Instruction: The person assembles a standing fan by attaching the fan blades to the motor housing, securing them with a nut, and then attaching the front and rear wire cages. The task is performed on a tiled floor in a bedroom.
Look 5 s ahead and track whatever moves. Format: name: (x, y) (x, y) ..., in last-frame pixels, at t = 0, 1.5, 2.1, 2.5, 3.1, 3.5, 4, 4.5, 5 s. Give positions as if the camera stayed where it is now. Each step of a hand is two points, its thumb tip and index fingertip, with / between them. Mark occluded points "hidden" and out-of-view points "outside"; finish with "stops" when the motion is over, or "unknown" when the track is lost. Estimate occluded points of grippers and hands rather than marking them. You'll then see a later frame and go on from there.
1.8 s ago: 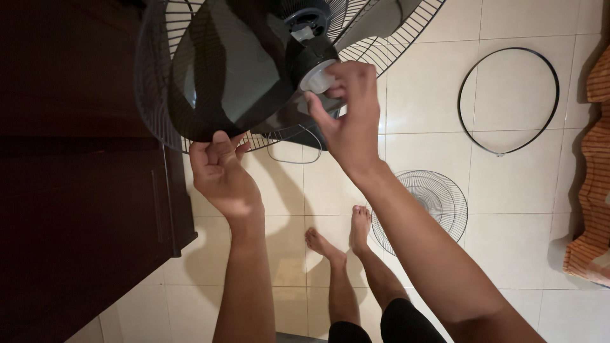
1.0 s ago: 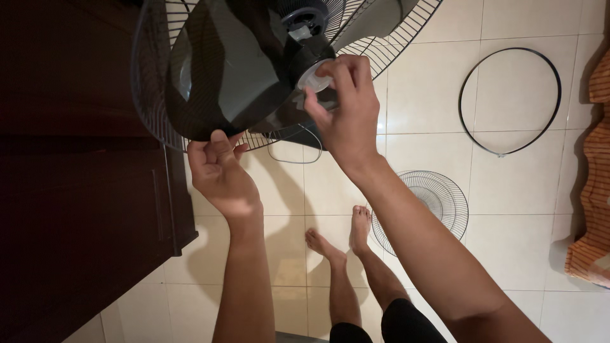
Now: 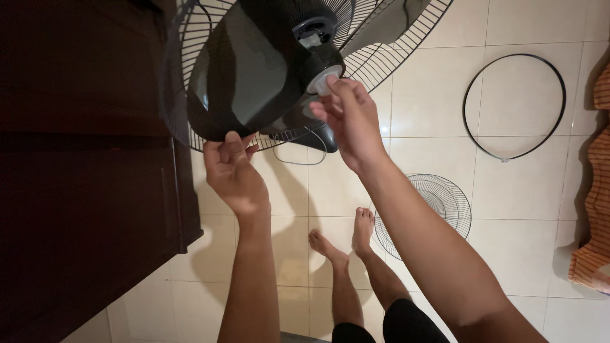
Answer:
white plastic blade nut: (324, 81) (288, 77) (279, 65) (267, 71) (265, 66) (267, 71) (258, 66) (265, 77) (261, 84)
left hand: (233, 134)/(233, 130) (202, 115)/(204, 108) (196, 111)/(199, 125) (188, 109)/(190, 119) (182, 108)/(186, 113) (182, 105)/(185, 115) (176, 104)/(179, 114) (178, 106)/(178, 118) (179, 109)/(177, 112)
right hand: (333, 80)/(334, 86) (306, 78)/(303, 84) (288, 77)/(299, 80) (285, 75)/(286, 83) (283, 71)/(285, 82) (285, 76)/(286, 84) (276, 78)/(285, 83) (273, 80)/(284, 85) (273, 89)/(286, 91)

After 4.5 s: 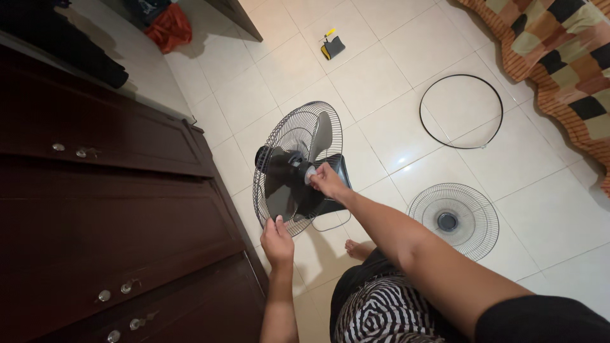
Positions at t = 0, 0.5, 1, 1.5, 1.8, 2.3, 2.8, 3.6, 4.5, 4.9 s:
white plastic blade nut: (311, 174) (313, 179) (324, 193) stops
front wire cage with logo: (450, 221) (450, 221) (450, 221) (450, 221) (450, 221) (450, 221) (450, 221) (469, 257) (496, 239) (504, 182)
left hand: (279, 217)/(281, 224) (279, 219)/(276, 223) (311, 258)/(318, 257) (357, 257)/(359, 259) (389, 266)/(387, 268) (420, 274)/(413, 272) (418, 232)/(403, 224) (422, 249)/(413, 234) (417, 222)/(408, 208) (399, 222)/(394, 203)
right hand: (308, 175)/(315, 173) (313, 179)/(319, 176) (420, 226)/(416, 221) (500, 296)/(493, 291) (574, 338)/(559, 333) outside/(578, 342) (536, 264)/(538, 262) (539, 290)/(544, 279) outside outside

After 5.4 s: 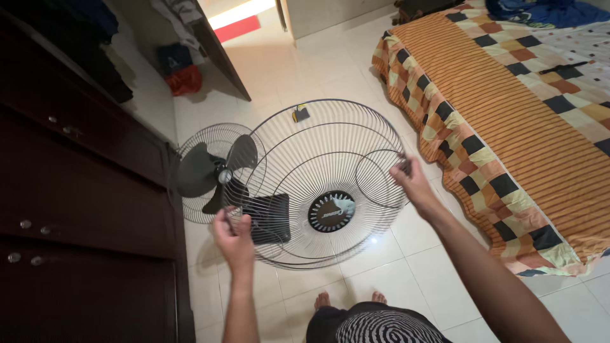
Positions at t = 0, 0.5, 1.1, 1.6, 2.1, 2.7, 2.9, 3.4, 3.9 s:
front wire cage with logo: (322, 191) (292, 253) (276, 212) (254, 201) (240, 193) (277, 216) (283, 223) (279, 257) (288, 247)
left hand: (246, 215)/(231, 208) (306, 236)/(279, 217) (189, 256)/(199, 243) (195, 243)/(168, 240) (186, 219)/(158, 220) (220, 240)/(215, 248) (222, 271)/(236, 270) (259, 323)/(235, 331) (234, 314)/(250, 320)
right hand: (390, 170)/(396, 157) (333, 225)/(326, 200) (319, 149)/(326, 159) (312, 144)/(305, 148) (273, 136)/(274, 130) (291, 161)/(297, 158) (294, 165)/(299, 162) (284, 195)/(285, 187) (310, 185)/(306, 178)

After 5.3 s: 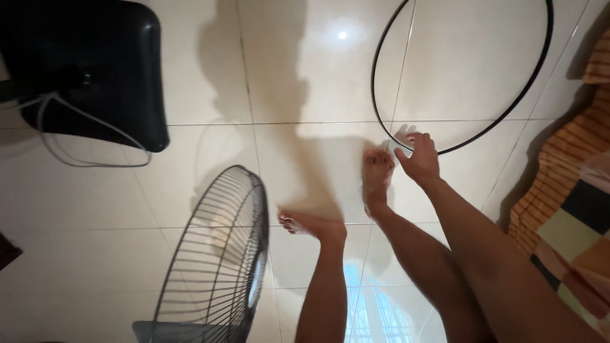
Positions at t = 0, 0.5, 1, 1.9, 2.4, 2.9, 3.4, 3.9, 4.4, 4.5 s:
front wire cage with logo: (217, 262) (247, 211) (245, 175) (254, 162) stops
black cage rim ring: (462, 62) (462, 62) (462, 62) (467, 96) (322, 146) hidden hidden hidden hidden hidden
left hand: (197, 190)/(214, 203) (160, 254)/(178, 271) (174, 209)/(188, 213) (216, 253)/(215, 251) outside unknown
right hand: (396, 154)/(408, 139) (310, 159)/(316, 146) (292, 161)/(312, 122) (383, 164)/(389, 161) (400, 206)/(398, 207) unknown

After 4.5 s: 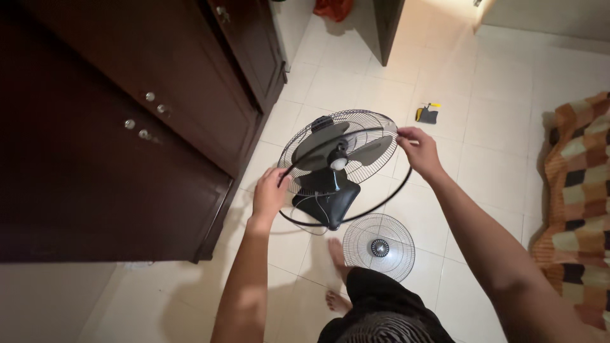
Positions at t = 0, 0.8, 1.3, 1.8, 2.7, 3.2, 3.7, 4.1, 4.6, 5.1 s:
black cage rim ring: (344, 177) (341, 150) (343, 156) (343, 159) (346, 183) (346, 192) (343, 192) (344, 186) (347, 177) (345, 179)
left hand: (290, 177)/(286, 171) (289, 166)/(286, 158) (292, 170)/(289, 161) (286, 176)/(283, 169) (303, 212)/(298, 207) (307, 220)/(304, 215) (306, 218)/(304, 215) (302, 218)/(302, 217) stops
right hand: (399, 139)/(397, 133) (391, 124)/(389, 115) (398, 129)/(393, 121) (403, 138)/(402, 132) (389, 173)/(390, 169) (383, 182)/(383, 180) (382, 179)/(380, 177) (392, 163)/(391, 162) (401, 144)/(400, 139) (399, 148)/(399, 142)

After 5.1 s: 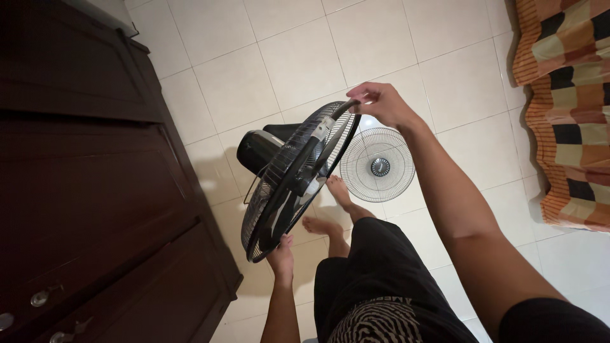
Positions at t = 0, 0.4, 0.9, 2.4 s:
black cage rim ring: (305, 181) (308, 181) (312, 183) (279, 158)
left hand: (284, 235)/(281, 231) (286, 234)/(282, 231) (291, 235)/(283, 229) (276, 274)/(271, 267)
right hand: (354, 111)/(350, 99) (359, 123)/(357, 121) (356, 131)/(355, 127) (407, 190)/(411, 177)

